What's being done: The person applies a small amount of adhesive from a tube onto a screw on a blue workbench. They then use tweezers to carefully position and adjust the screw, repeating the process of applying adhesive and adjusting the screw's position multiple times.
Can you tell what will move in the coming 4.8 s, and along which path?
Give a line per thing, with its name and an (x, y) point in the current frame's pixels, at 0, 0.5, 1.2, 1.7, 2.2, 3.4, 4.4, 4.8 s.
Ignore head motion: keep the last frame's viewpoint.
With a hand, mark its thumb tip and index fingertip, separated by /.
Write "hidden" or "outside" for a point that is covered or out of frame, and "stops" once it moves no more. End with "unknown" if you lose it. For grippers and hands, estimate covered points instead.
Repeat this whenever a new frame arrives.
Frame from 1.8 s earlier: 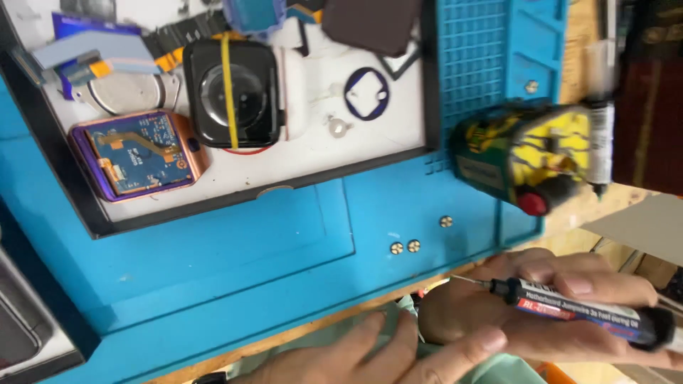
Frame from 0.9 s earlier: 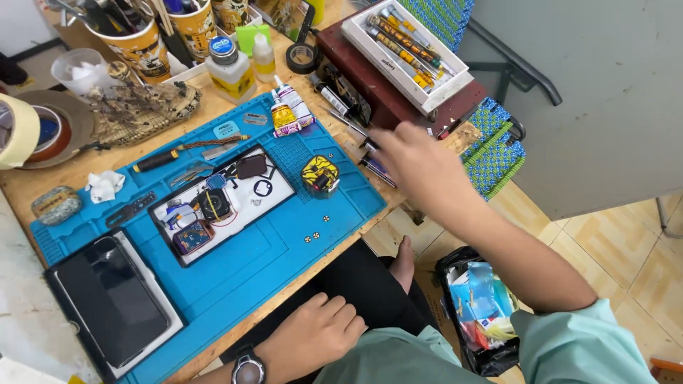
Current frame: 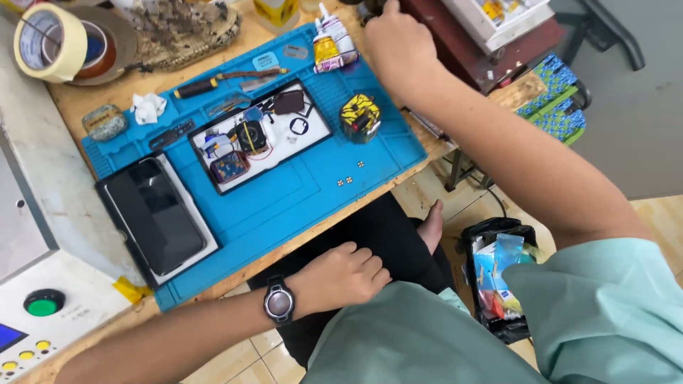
metal tweezers: hidden hidden (458, 233) (439, 231) (423, 183) (380, 178) stops
left hand: (373, 267)/(367, 282) (371, 261)/(361, 281) (400, 297)/(396, 237) (405, 277)/(383, 290) (346, 208)/(350, 198) (358, 210)/(351, 196) stops
right hand: (385, 45)/(382, 40) (391, 40)/(381, 39) (497, 180)/(496, 176) (451, 210)/(493, 216) (429, 185)/(425, 172) (370, 182)/(374, 176) stops

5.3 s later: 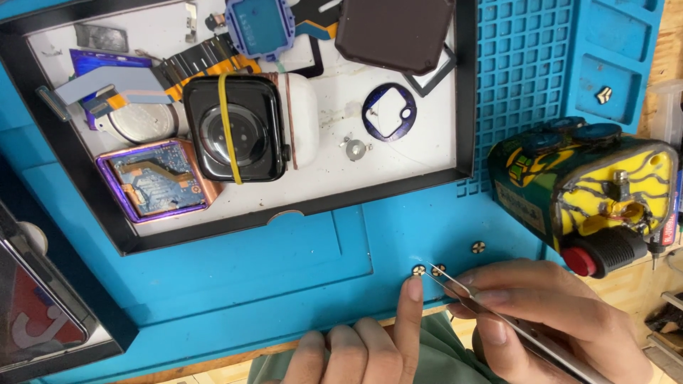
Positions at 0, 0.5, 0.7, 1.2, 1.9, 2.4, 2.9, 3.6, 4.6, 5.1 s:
metal tweezers: (521, 334) (523, 335) (522, 335) (520, 339) (525, 338) (526, 337) (525, 337) (530, 340) outside outside
left hand: (420, 306)/(418, 284) (420, 312)/(419, 286) (419, 310)/(419, 286) (413, 315)/(419, 288) (409, 316)/(420, 288) (410, 322)/(419, 287) (412, 316)/(418, 287) (407, 314)/(418, 288) (435, 369)/(426, 335) outside
right hand: (483, 321)/(494, 290) (485, 323)/(493, 293) (483, 329)/(490, 296) (482, 327)/(491, 296) (486, 324)/(496, 298) (483, 325)/(491, 296) (482, 324)/(488, 294) (482, 317)/(490, 294) outside/(565, 365) outside

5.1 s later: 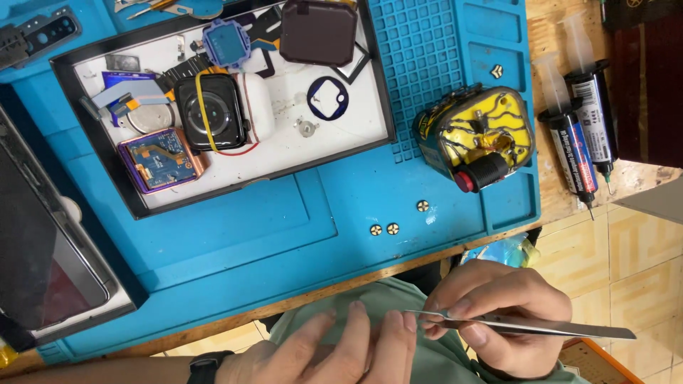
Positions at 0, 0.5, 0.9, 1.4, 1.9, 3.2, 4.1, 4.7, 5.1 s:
metal tweezers: (523, 325) (541, 312) (484, 280) (450, 267) (444, 259) (443, 259) (446, 262) stops
left hand: (417, 344)/(404, 324) (380, 304)/(372, 280) (396, 295)/(389, 266) (392, 287)/(381, 257) (390, 283)/(380, 257) (390, 282)/(376, 255) (393, 281)/(376, 257) (385, 281)/(370, 256) (385, 284)/(369, 260)
right hand: (468, 327)/(459, 310) (494, 309)/(497, 290) (449, 270)/(462, 254) (407, 258)/(414, 237) (402, 247)/(409, 226) (398, 245)/(405, 225) (398, 244)/(408, 225) stops

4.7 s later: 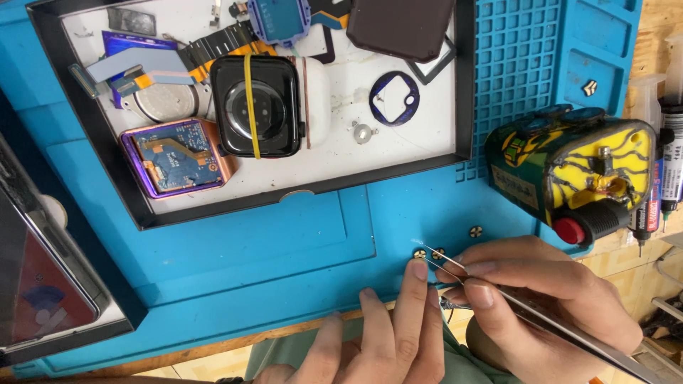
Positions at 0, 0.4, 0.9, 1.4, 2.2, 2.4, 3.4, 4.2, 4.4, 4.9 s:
metal tweezers: (533, 315) (533, 317) (534, 316) (535, 316) (555, 335) (607, 377) (495, 349) (494, 343) stops
left hand: (441, 318)/(429, 289) (442, 321)/(429, 295) (438, 320)/(429, 294) (440, 319)/(429, 292) (431, 323)/(431, 293) (446, 351)/(440, 317) (441, 359)/(446, 290) (423, 339)/(444, 283) (427, 336)/(446, 283) (429, 340)/(446, 282)
right hand: (472, 289)/(483, 266) (467, 288)/(480, 265) (470, 284)/(480, 265) (471, 286)/(483, 266) (494, 296)/(501, 275) (534, 350)/(539, 319) (468, 329)/(474, 296) (470, 322)/(468, 287) (473, 321)/(469, 287) (471, 315)/(470, 286)

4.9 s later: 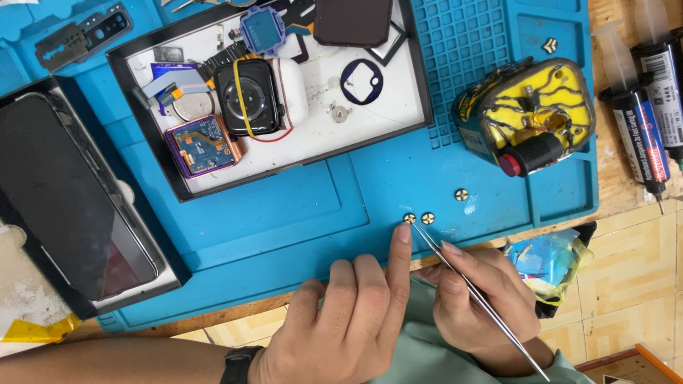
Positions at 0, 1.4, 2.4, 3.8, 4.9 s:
metal tweezers: (478, 298) (520, 309) outside (550, 348) (490, 270)
left hand: (386, 275)/(405, 229) (385, 307)/(404, 246) outside (427, 341)/(392, 321) (383, 290)/(364, 287)
right hand: (451, 271)/(452, 247) (504, 295)/(479, 264) outside (482, 292)/(490, 277) (448, 259)/(456, 240)

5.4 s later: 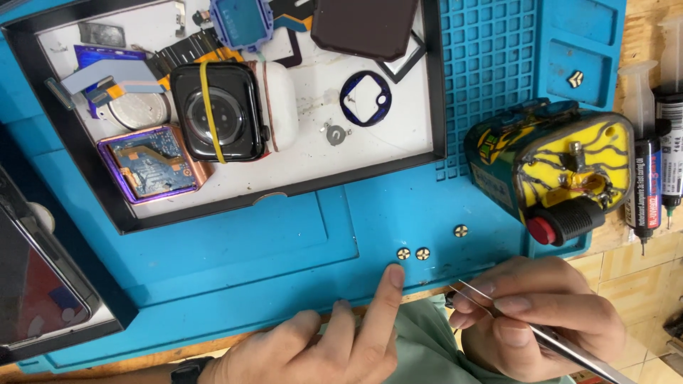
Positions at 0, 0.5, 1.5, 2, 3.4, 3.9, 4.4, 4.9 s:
metal tweezers: (544, 338) outside (562, 226) (568, 260) stops
small round black and gold screw: (403, 254) (403, 254) (403, 254) (403, 254) (396, 288) (407, 283) stops
left hand: (388, 345)/(359, 332) (380, 308)/(355, 310) (387, 381)/outside outside outside outside outside outside/(306, 382)
right hand: (514, 321)/(514, 307) outside (564, 281)/(600, 268) (569, 316)/(605, 307) (362, 380)/(399, 361) outside outside (643, 225)/outside

